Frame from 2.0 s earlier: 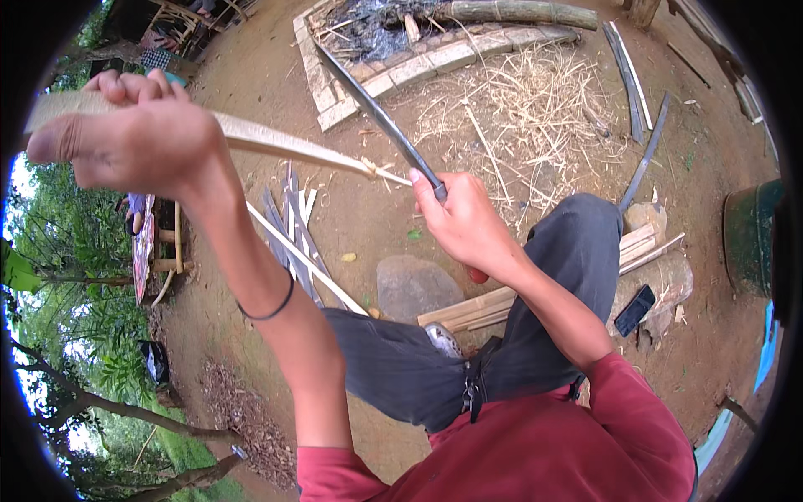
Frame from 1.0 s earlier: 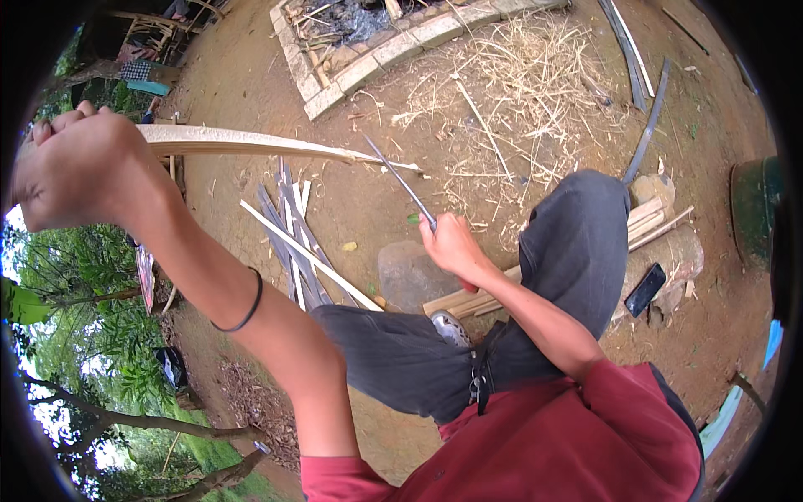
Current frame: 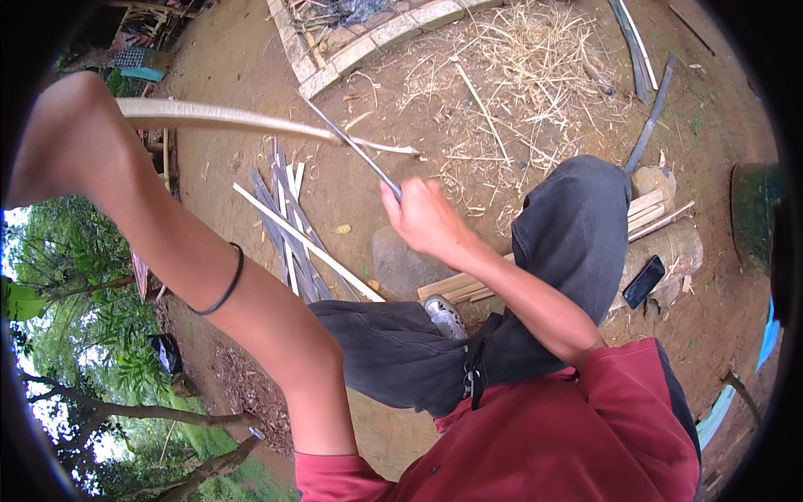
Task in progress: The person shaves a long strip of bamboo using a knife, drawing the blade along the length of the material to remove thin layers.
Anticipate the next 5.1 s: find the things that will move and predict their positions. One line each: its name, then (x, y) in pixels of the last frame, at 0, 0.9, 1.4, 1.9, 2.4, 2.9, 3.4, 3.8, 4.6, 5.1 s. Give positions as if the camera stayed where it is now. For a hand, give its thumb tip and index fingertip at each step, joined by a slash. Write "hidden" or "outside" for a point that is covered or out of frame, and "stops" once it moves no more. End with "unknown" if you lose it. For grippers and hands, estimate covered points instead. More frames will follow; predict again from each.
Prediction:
long bamboo strip: (201, 115) (159, 87) (171, 27) (229, 2) (172, 91) (153, 114) (161, 125) (159, 122) (167, 157) (199, 175)
long knife with red-brown handle: (374, 168) (394, 162) (411, 155) (414, 148) (396, 166) (369, 180) (380, 174) (383, 165) (421, 184) (433, 196)
right hand: (384, 189)/(410, 214) (404, 185)/(420, 206) (416, 177)/(421, 209) (419, 168)/(424, 199) (403, 187)/(425, 207) (382, 212)/(400, 226) (395, 210)/(409, 221) (399, 202)/(415, 216) (429, 208)/(438, 222) (437, 222)/(442, 226)

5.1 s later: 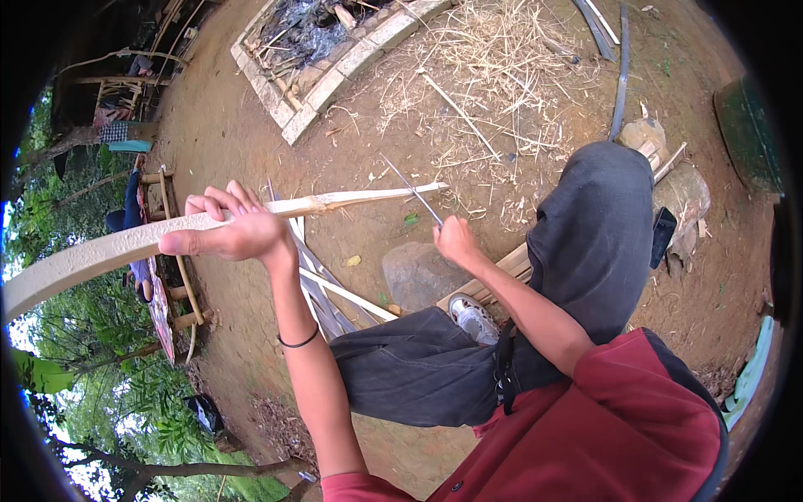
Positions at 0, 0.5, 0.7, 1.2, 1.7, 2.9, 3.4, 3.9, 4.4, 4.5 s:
long bamboo strip: (188, 227) (164, 218) (161, 217) (248, 194) (242, 210) (251, 195) (252, 200) (258, 179) (277, 186) (276, 175)
long knife with red-brown handle: (427, 207) (399, 208) (433, 206) (440, 201) (400, 197) (407, 192) (423, 198) (449, 197) (455, 207) (449, 201)
left hand: (160, 251)/(213, 217) (176, 187)/(198, 203) (171, 187)/(194, 201) (175, 180)/(196, 193) (178, 201)/(190, 215) (186, 179)/(208, 181) (184, 188)/(204, 191) (198, 159)/(218, 167) (194, 174)/(212, 183) (202, 159)/(218, 172)
right hand: (436, 232)/(443, 235) (422, 237)/(428, 237) (446, 228)/(453, 228) (452, 223)/(458, 219) (424, 222)/(431, 221) (432, 214)/(439, 215) (434, 222)/(437, 226) (445, 222)/(444, 226) (458, 222)/(462, 223) (449, 223)/(448, 229)

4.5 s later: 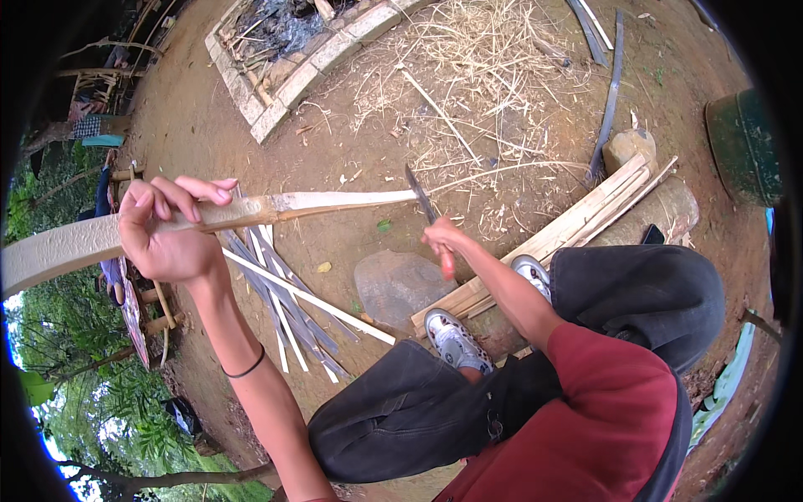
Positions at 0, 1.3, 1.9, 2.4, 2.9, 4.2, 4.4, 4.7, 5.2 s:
long bamboo strip: (228, 213) (225, 209) (236, 206) (260, 205) (270, 215) (247, 220) (248, 216) (251, 219) (251, 212)
long knife with red-brown handle: (427, 210) (344, 204) (324, 224) (371, 214) (391, 232) (359, 231) (382, 226) (365, 226) (378, 221)
left hand: (140, 200)/(161, 214) (156, 198)/(156, 191) (156, 183)/(177, 192) (164, 171)/(189, 171) (170, 181)/(197, 182) (158, 201)/(175, 190) (159, 194)/(176, 188) (157, 198)/(179, 195) (162, 187)/(185, 182)
right hand: (426, 233)/(424, 239) (351, 225)/(367, 242) (340, 253)/(354, 249) (386, 246)/(395, 249) (395, 256)/(402, 256) (371, 265)/(384, 261) (390, 257)/(400, 254) (378, 258)/(388, 254) (384, 247)/(394, 263)

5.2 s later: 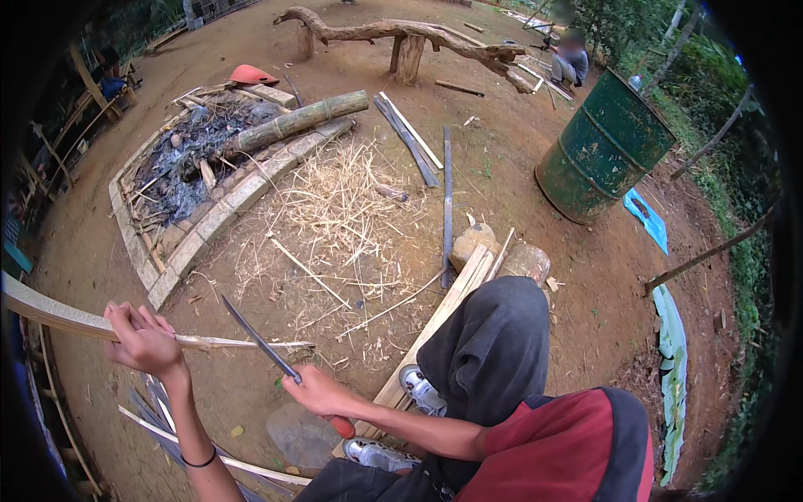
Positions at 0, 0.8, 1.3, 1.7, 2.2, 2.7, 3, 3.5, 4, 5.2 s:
long bamboo strip: (182, 341) (189, 347) (96, 325) (98, 355) (102, 361) (175, 350) (164, 359) (164, 361) (160, 357) (162, 367)
long knife with red-brown handle: (276, 359) (279, 363) (256, 360) (285, 364) (302, 365) (302, 356) (294, 361) (291, 361) (303, 356) (321, 360)
left hand: (114, 304)/(130, 307) (119, 310)/(136, 323) (119, 302)/(142, 314) (110, 325)/(126, 349) (114, 321)/(130, 346) (107, 312)/(120, 342) (97, 328)/(112, 353) (96, 332)/(111, 353) (91, 329)/(106, 352) (87, 344)/(96, 342)
right hand: (285, 379)/(297, 392) (292, 382)/(303, 389) (278, 392)/(283, 391) (295, 383)/(299, 385) (306, 382)/(313, 378) (309, 369)/(319, 362) (306, 379)/(314, 368) (302, 381)/(307, 370) (312, 369)/(321, 374) (318, 374)/(327, 379)

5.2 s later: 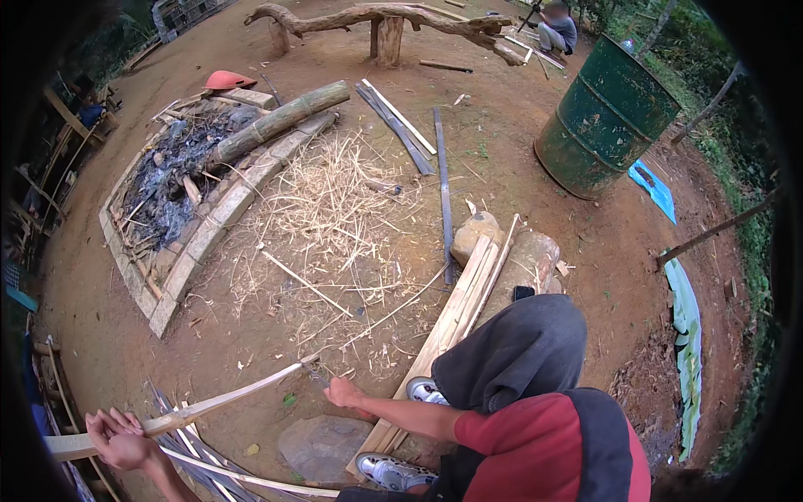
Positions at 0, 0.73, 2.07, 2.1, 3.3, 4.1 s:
long knife with red-brown handle: (326, 375) (290, 382) (339, 374) (342, 369) (240, 407) (291, 391)
left hand: (88, 416)/(95, 413) (89, 416)/(100, 421) (94, 399)/(109, 407) (95, 398)/(110, 407) (93, 406)/(101, 399) (100, 398)/(106, 398)
right hand: (324, 390)/(334, 394) (304, 395)/(312, 389) (345, 384)/(357, 386) (347, 380)/(358, 381) (256, 427)/(272, 429) (301, 410)/(317, 420)

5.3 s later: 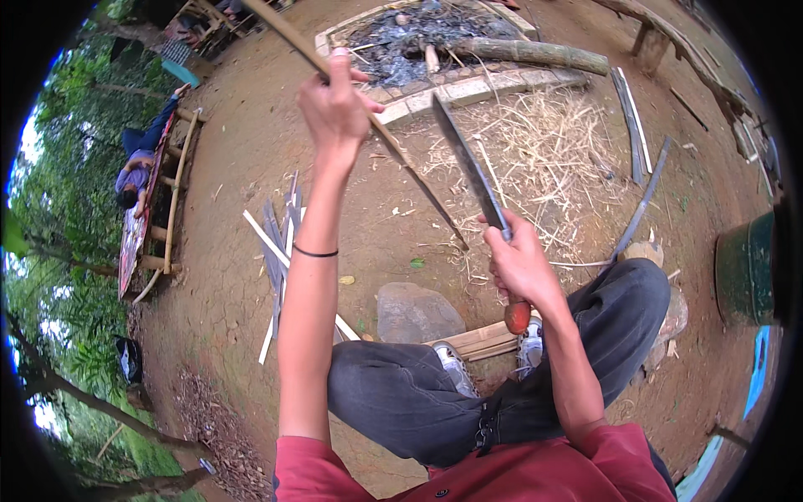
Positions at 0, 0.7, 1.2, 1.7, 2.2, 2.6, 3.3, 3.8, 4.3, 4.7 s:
long bamboo strip: (379, 128) (266, 122) (286, 122) (282, 121) (278, 139) (262, 140) (279, 118) (257, 104) (281, 112) (267, 142)
long knife with red-brown handle: (483, 195) (417, 190) (427, 206) (428, 206) (429, 216) (422, 211) (445, 217) (451, 220) (449, 224) (452, 237)
left hand: (338, 51)/(366, 84) (292, 99)/(328, 131) (307, 94)/(345, 132) (317, 103)/(344, 134) (313, 123)/(338, 150) (326, 134)/(347, 165) (340, 129)/(355, 156) (342, 128)/(352, 155) (329, 123)/(341, 156) (295, 128)/(314, 157)
right hand: (486, 231)/(484, 226) (437, 237)/(444, 250) (439, 248)/(444, 249) (439, 246)/(446, 242) (441, 255)/(446, 257) (441, 255)/(448, 255) (457, 250)/(460, 248) (459, 242)/(464, 239) (456, 252)/(459, 250) (452, 253)/(458, 253)

